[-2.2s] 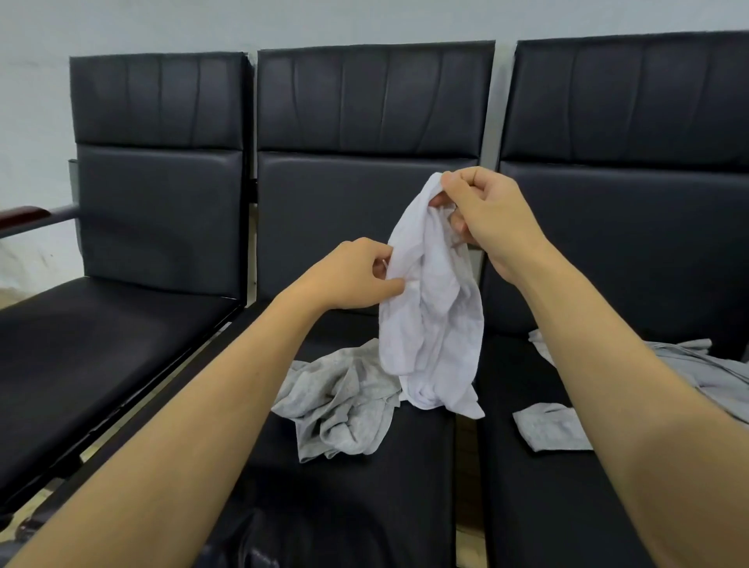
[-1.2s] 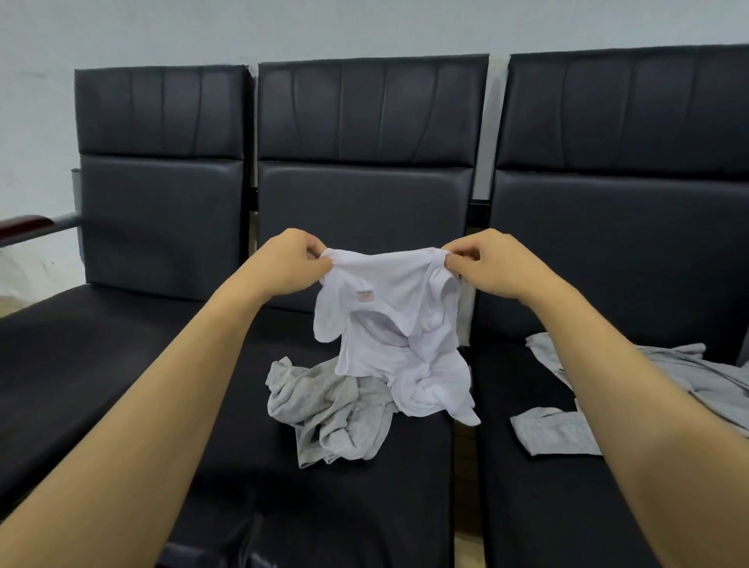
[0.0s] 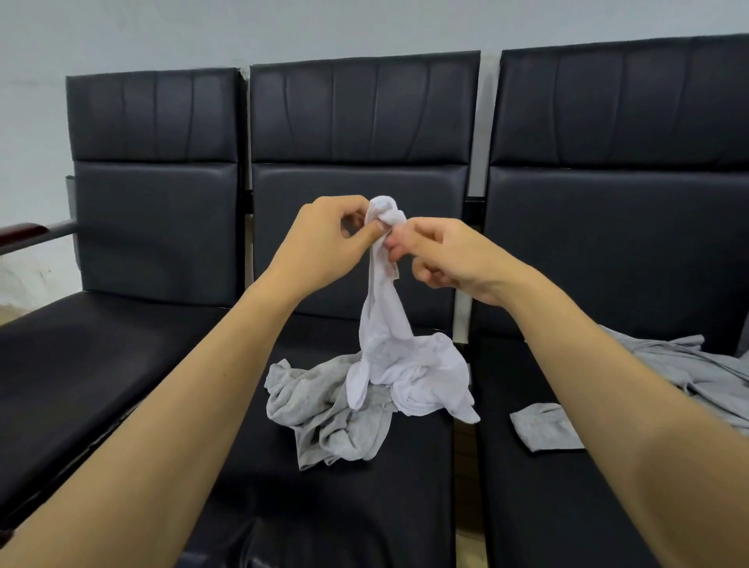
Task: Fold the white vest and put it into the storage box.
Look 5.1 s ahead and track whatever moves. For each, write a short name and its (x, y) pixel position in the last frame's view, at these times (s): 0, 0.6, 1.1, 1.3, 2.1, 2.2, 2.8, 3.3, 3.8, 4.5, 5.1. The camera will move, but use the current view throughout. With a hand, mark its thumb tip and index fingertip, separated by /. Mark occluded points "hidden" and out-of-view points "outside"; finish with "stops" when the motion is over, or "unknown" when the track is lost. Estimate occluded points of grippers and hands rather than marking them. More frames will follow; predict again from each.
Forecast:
white vest: (394, 343) (387, 340) (383, 352) (379, 348) (389, 338) (391, 337) (398, 317) (412, 207) (420, 101) (412, 257) (429, 337)
left hand: (381, 224)/(376, 237) (357, 209)/(357, 229) (355, 207)/(355, 195) (364, 213)/(358, 216) (328, 227)/(334, 243) (326, 232)/(330, 237) (308, 222)/(314, 227) outside outside (337, 51)/(337, 67) (434, 178)/(432, 179)
right hand: (391, 229)/(387, 249) (398, 268)/(396, 267) (365, 321)/(378, 323) (379, 311)/(387, 314) (420, 264)/(426, 279) (426, 283)/(433, 281) (474, 233)/(484, 248) outside outside (494, 56)/(494, 78) (457, 170)/(453, 178)

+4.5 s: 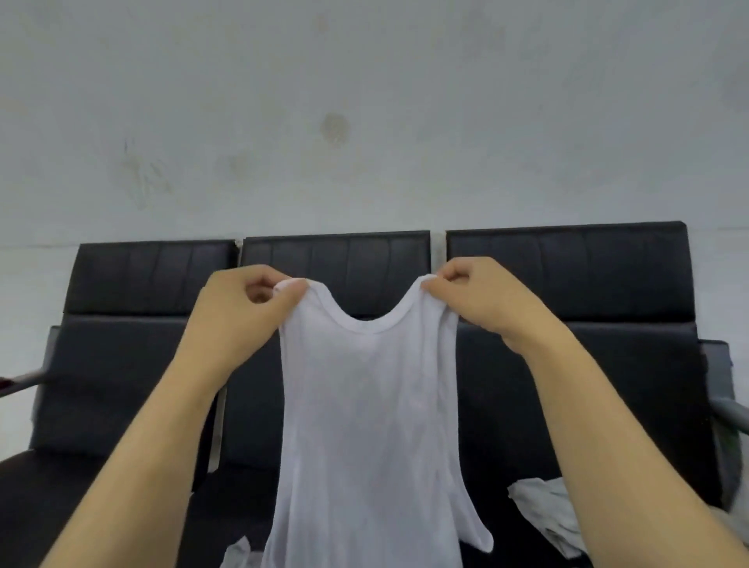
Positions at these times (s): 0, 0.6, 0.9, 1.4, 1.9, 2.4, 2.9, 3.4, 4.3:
white vest: (369, 445) (393, 526) (385, 536) outside outside (391, 545) (408, 531) (380, 538) outside
left hand: (303, 281)/(304, 290) (389, 359)/(388, 359) (384, 352)/(385, 362) (369, 381)/(414, 364) (391, 398)/(382, 355) (373, 373)/(371, 382) (376, 390)/(382, 378) (364, 366)/(365, 364) (377, 378)/(373, 378)
right hand: (424, 276)/(427, 289) (409, 349)/(407, 354) (410, 359)/(406, 366) (397, 343)/(393, 367) (399, 360)/(377, 357) (426, 324)/(410, 307) (430, 301)/(426, 284) (423, 311)/(417, 296) (395, 354)/(383, 334)

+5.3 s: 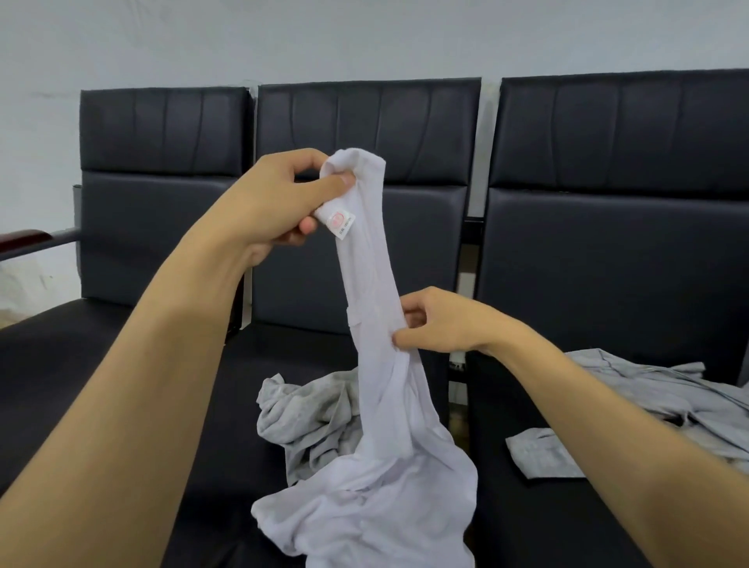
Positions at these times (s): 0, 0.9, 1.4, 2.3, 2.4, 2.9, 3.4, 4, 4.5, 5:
white vest: (392, 416) (379, 396) (391, 342) (361, 370) (361, 371) (349, 373) (355, 377) (368, 337) (410, 335) (401, 334)
left hand: (351, 174)/(346, 189) (259, 167)/(263, 175) (200, 116)/(210, 129) (215, 144)/(222, 151) (214, 144)/(221, 151) (214, 148)/(220, 155) (214, 153)/(221, 159) (226, 98)/(233, 107) (317, 242)/(320, 244) (351, 247)/(353, 226)
right hand: (386, 335)/(380, 319) (401, 336)/(402, 349) (425, 259)/(428, 252) (421, 356)/(389, 342) (409, 351)/(386, 335) (402, 341)/(390, 356) (413, 325)/(402, 346) (405, 255)/(383, 243) (467, 175)/(431, 172) (468, 184)/(438, 179)

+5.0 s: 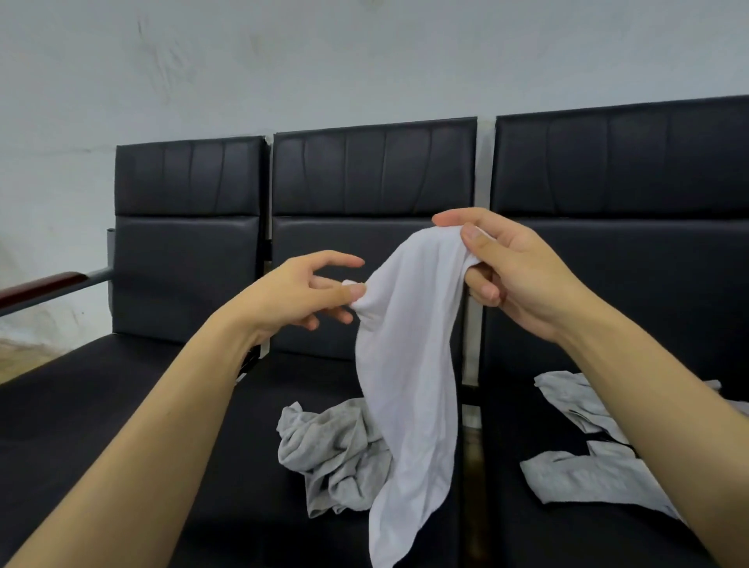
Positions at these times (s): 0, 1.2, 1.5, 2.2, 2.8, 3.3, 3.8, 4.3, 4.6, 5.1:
white vest: (410, 363) (448, 338) (411, 344) (403, 363) (412, 312) (416, 341) (402, 473) (408, 435) (408, 432) (406, 429)
left hand: (362, 284)/(363, 264) (334, 215)/(338, 212) (341, 260)/(349, 247) (344, 264)/(347, 261) (330, 185)/(334, 181) (335, 314)/(340, 315) (337, 452)/(338, 455) (368, 373)/(370, 369) (367, 381)/(369, 380) (369, 391)/(376, 389)
right hand: (463, 227)/(437, 224) (503, 177)/(493, 146) (484, 189)/(474, 172) (476, 260)/(469, 254) (492, 171)/(483, 164) (500, 293)/(484, 291) (469, 461)/(461, 467) (458, 382)/(454, 385) (455, 387)/(453, 391) (440, 404)/(435, 393)

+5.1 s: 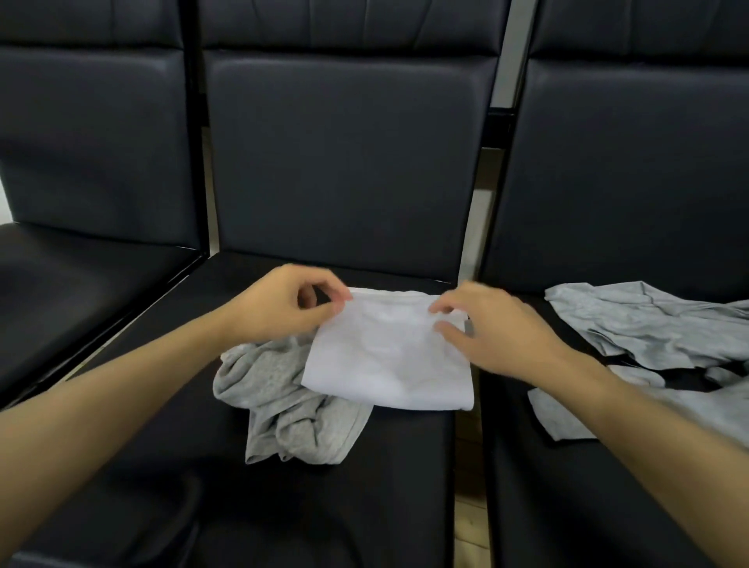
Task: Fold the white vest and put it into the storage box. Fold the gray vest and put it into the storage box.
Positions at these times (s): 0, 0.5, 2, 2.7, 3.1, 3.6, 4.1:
white vest: (390, 351) (393, 350) (392, 321) outside outside outside outside
left hand: (343, 304)/(352, 301) (315, 394)/(328, 380) (355, 325)/(378, 303) outside outside outside outside
right hand: (435, 322)/(429, 308) (451, 411)/(447, 394) (440, 321)/(430, 303) (64, 482)/(32, 464) outside outside outside

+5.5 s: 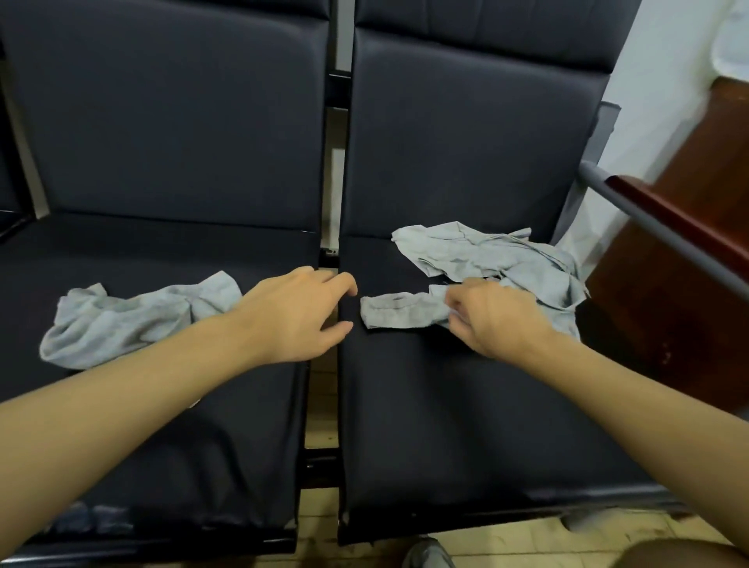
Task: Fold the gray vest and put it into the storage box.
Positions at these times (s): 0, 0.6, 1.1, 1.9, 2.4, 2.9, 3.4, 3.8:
gray vest: (544, 310) (400, 343) (396, 294) (399, 232) (376, 220) (329, 219) (319, 198) (337, 208)
left hand: (357, 316)/(359, 285) (335, 286)/(333, 287) (331, 225)/(316, 202) (332, 233)/(334, 198) (303, 170)/(297, 174) (274, 76)/(275, 79) (246, 54)/(243, 54) (264, 70)/(257, 70)
right hand: (448, 313)/(457, 314) (390, 313)/(391, 306) (346, 157)/(363, 175) (437, 1)/(422, 38) (431, 12)/(412, 34) (377, 97)/(372, 70) (408, 64)/(420, 85) (357, 58)/(360, 63)

